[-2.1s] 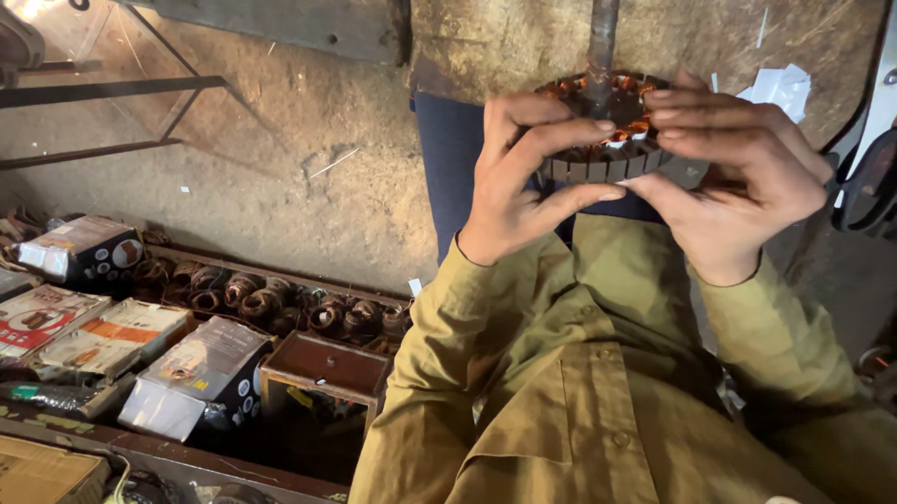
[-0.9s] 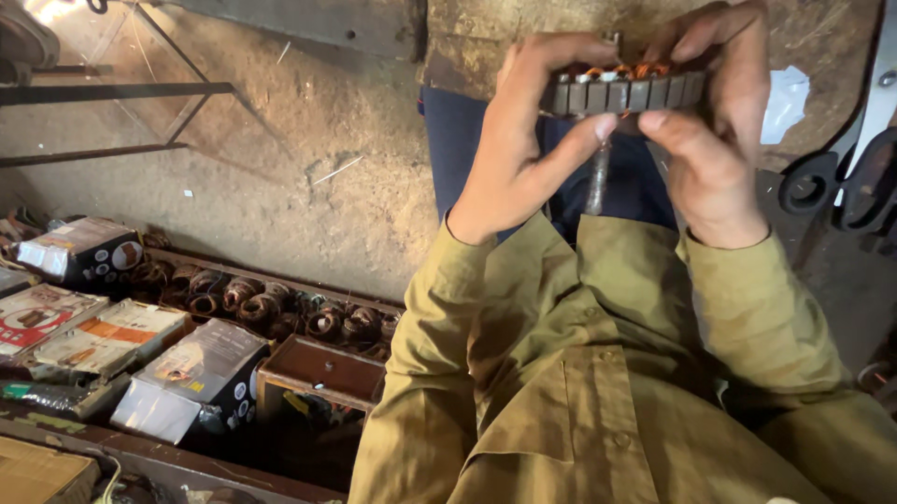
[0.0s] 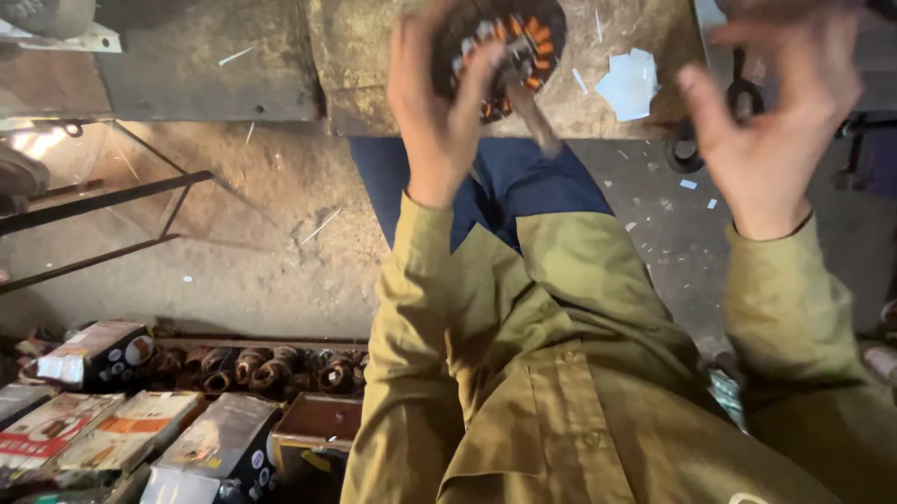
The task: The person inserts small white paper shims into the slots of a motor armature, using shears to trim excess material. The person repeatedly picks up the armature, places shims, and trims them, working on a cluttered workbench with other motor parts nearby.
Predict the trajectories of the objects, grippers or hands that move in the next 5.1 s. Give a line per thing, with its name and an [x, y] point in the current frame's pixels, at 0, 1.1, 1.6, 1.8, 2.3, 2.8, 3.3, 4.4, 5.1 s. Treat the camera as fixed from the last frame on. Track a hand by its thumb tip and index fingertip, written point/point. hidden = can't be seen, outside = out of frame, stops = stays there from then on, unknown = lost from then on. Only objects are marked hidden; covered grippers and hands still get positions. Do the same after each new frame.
copper-wound motor armature with shaft: [499, 53] [482, 10] stops
large black-handled shears: [718, 70] hidden hidden hidden [697, 132] [598, 185] [580, 194] [748, 39] [748, 39]
small white paper shim: hidden hidden hidden hidden [561, 158] [547, 138] [541, 139] [547, 172] [549, 179]

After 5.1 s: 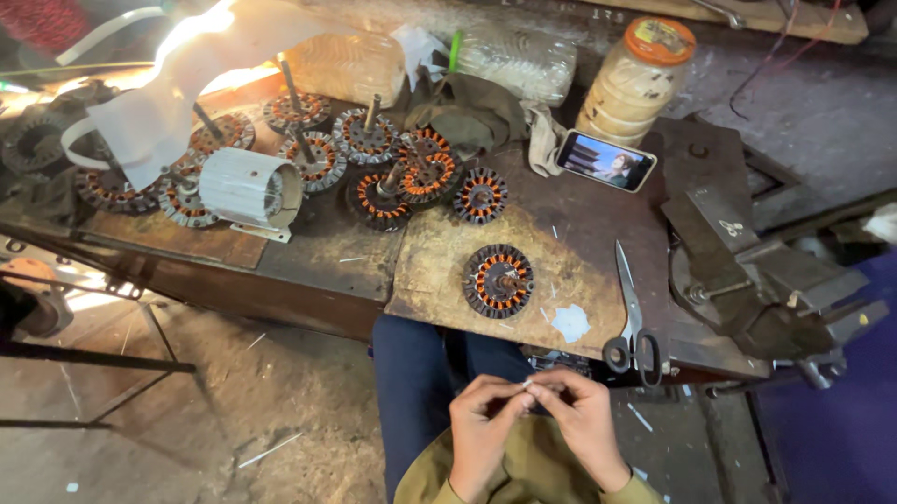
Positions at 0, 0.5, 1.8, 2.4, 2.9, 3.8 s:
copper-wound motor armature with shaft: [498, 281] [498, 281] [503, 329] [512, 330] [515, 325] [506, 335]
small white paper shim: [527, 385] [525, 390] [512, 325] [519, 325] [517, 326] hidden
left hand: [529, 396]/[524, 387] [527, 389]/[519, 391] [500, 331]/[495, 304] [514, 334]/[503, 305] [515, 333]/[505, 303] [501, 346]/[488, 322]
right hand: [534, 387]/[531, 380] [540, 396]/[536, 386] [519, 328]/[518, 326] [527, 329]/[527, 325] [524, 329]/[527, 319] [520, 331]/[529, 328]

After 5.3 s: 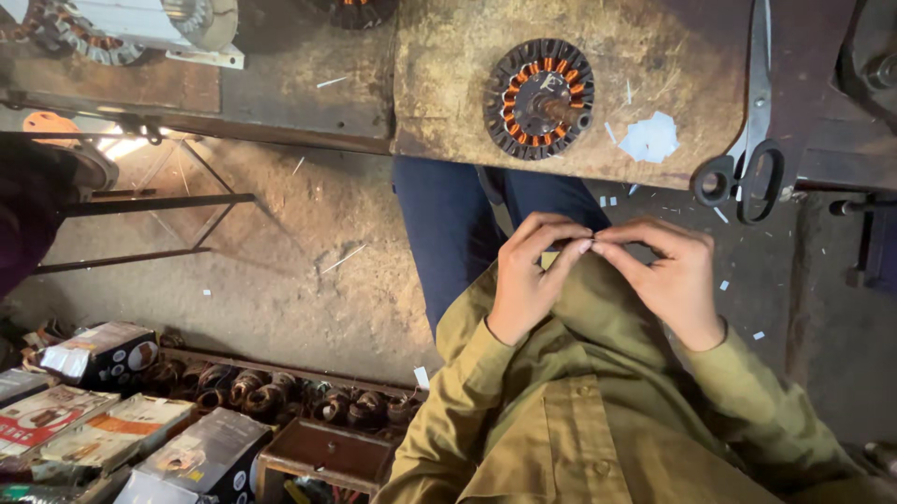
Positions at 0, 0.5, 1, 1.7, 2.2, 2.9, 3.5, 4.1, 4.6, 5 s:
large black-handled shears: [754, 129] [754, 129] [741, 178] [608, 259] [615, 264] [751, 113] [742, 121] stops
small white paper shim: [593, 239] [606, 245] [575, 226] [579, 199] [577, 200] [576, 217] [582, 229] [589, 224] [574, 238] [635, 199]
left hand: [587, 244]/[583, 231] [592, 245]/[589, 235] [572, 232]/[575, 226] [579, 209]/[582, 205] [578, 211]/[580, 207] [567, 225]/[568, 213] [572, 230]/[572, 218] [576, 244]/[575, 222] [571, 247]/[560, 234] [559, 185]/[517, 158]
right hand: [601, 244]/[607, 230] [628, 242]/[632, 226] [735, 233]/[743, 224] [602, 334]/[606, 292] [609, 323]/[625, 306] [694, 174]/[711, 158] [589, 236]/[591, 225] [590, 232]/[596, 225] [589, 235]/[585, 226] [640, 200]/[637, 193]

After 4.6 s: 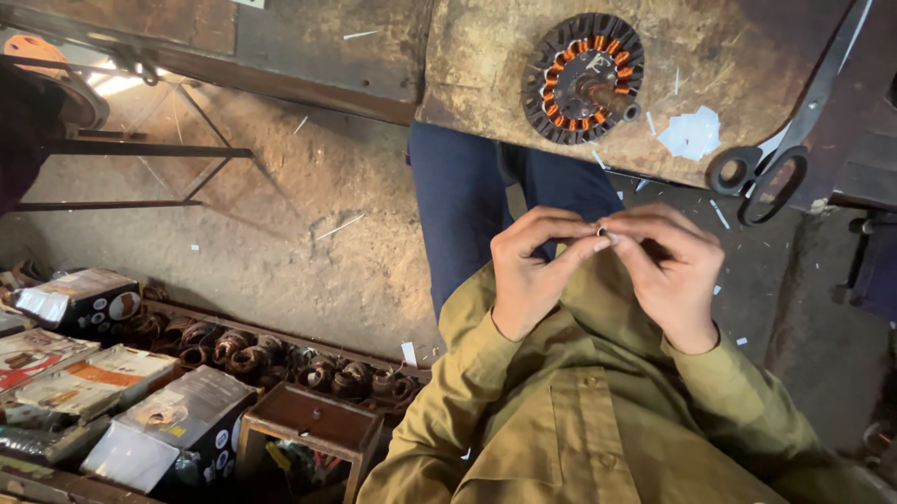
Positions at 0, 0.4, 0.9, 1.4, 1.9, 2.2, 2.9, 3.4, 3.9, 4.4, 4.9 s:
copper-wound motor armature with shaft: [583, 78] [583, 78] [592, 111] [596, 145] [602, 143] [608, 139] [598, 163] [592, 177] [596, 149] [586, 154] [597, 138]
small white paper shim: [601, 232] [671, 198] [645, 129] [617, 166] [622, 154] [626, 149] hidden hidden hidden hidden hidden
left hand: [598, 241]/[587, 227] [596, 176]/[555, 142] [580, 131]/[565, 86] [592, 173]/[583, 123] [611, 164]/[595, 124] [614, 163]/[602, 122] [614, 204]/[597, 135] [603, 220]/[589, 158] [585, 176]/[573, 135] [591, 174]/[570, 140] [583, 171]/[554, 172]
right hand: [616, 231]/[613, 221] [676, 200]/[673, 193] [650, 124]/[671, 120] [624, 172]/[630, 172] [639, 162]/[636, 160] [630, 159]/[631, 152] [611, 176]/[655, 136] [606, 196]/[643, 172] [630, 160]/[637, 156] [602, 162]/[607, 166] [628, 170]/[627, 160]

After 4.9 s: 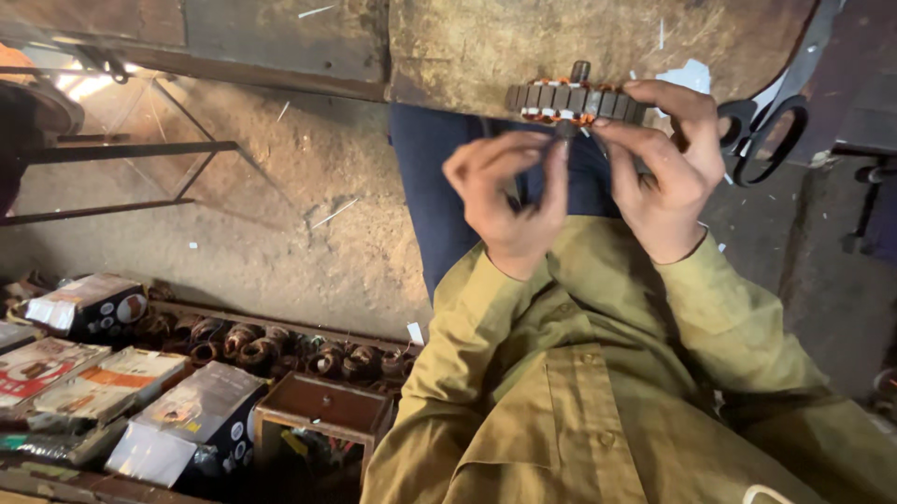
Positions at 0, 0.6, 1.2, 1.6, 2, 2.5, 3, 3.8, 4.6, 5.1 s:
copper-wound motor armature with shaft: [576, 102] [556, 95] [556, 95] [562, 72] [552, 46] [548, 34] stops
large black-handled shears: [788, 84] [788, 84] [788, 84] [788, 84] [788, 84] [788, 84] [788, 84] [674, 210] [748, 170] [787, 94]
small white paper shim: hidden hidden hidden hidden hidden hidden [601, 177] [614, 157] [597, 167] [620, 185]
small white paper shim: hidden hidden hidden hidden hidden [628, 82] [642, 114] stops
left hand: [562, 139]/[530, 143] [539, 131]/[505, 135] [541, 142]/[537, 156] [554, 91]/[522, 49] [518, 49]/[480, 20] [569, 168]/[556, 152] [587, 178]/[590, 173] [604, 165]/[610, 157] [592, 175]/[591, 163] [609, 191]/[610, 183]
right hand: [612, 133]/[608, 123] [587, 132]/[578, 120] [593, 123]/[579, 113] [663, 102]/[680, 84] [629, 176]/[658, 131] [600, 169]/[629, 110] [653, 186]/[671, 168] [648, 275]/[642, 245] [704, 213]/[761, 189] [637, 188]/[644, 168]

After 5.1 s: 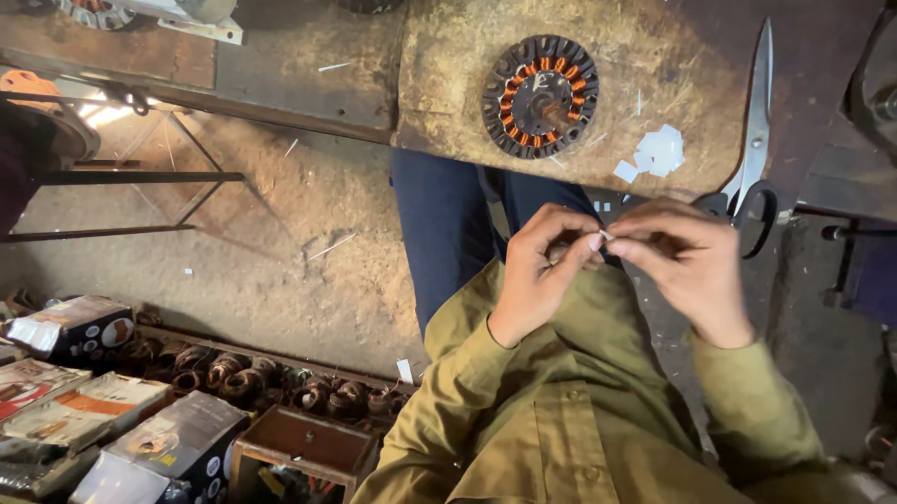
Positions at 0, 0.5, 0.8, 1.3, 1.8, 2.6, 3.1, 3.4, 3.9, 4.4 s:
copper-wound motor armature with shaft: [540, 97] [540, 97] [540, 97] [540, 97] [551, 97] [565, 158] [560, 155] [561, 152] [571, 148] [580, 146]
small white paper shim: [604, 235] [603, 237] [589, 235] [588, 234] [610, 109] [581, 177] [577, 173] [580, 167] [586, 160] [595, 157]
left hand: [594, 239]/[595, 233] [594, 251]/[592, 236] [586, 251]/[577, 231] [594, 240]/[583, 234] [549, 96]/[530, 48] [569, 184]/[560, 139] [569, 182]/[557, 137] [572, 179]/[558, 136] [579, 176]/[566, 130] [588, 175]/[578, 128]
right hand: [620, 238]/[626, 220] [606, 241]/[613, 235] [600, 238]/[602, 230] [604, 237]/[606, 226] [624, 109]/[633, 100] [594, 187]/[597, 179] [594, 184]/[594, 176] [593, 172]/[589, 168] [598, 165]/[593, 161] [601, 159]/[618, 153]

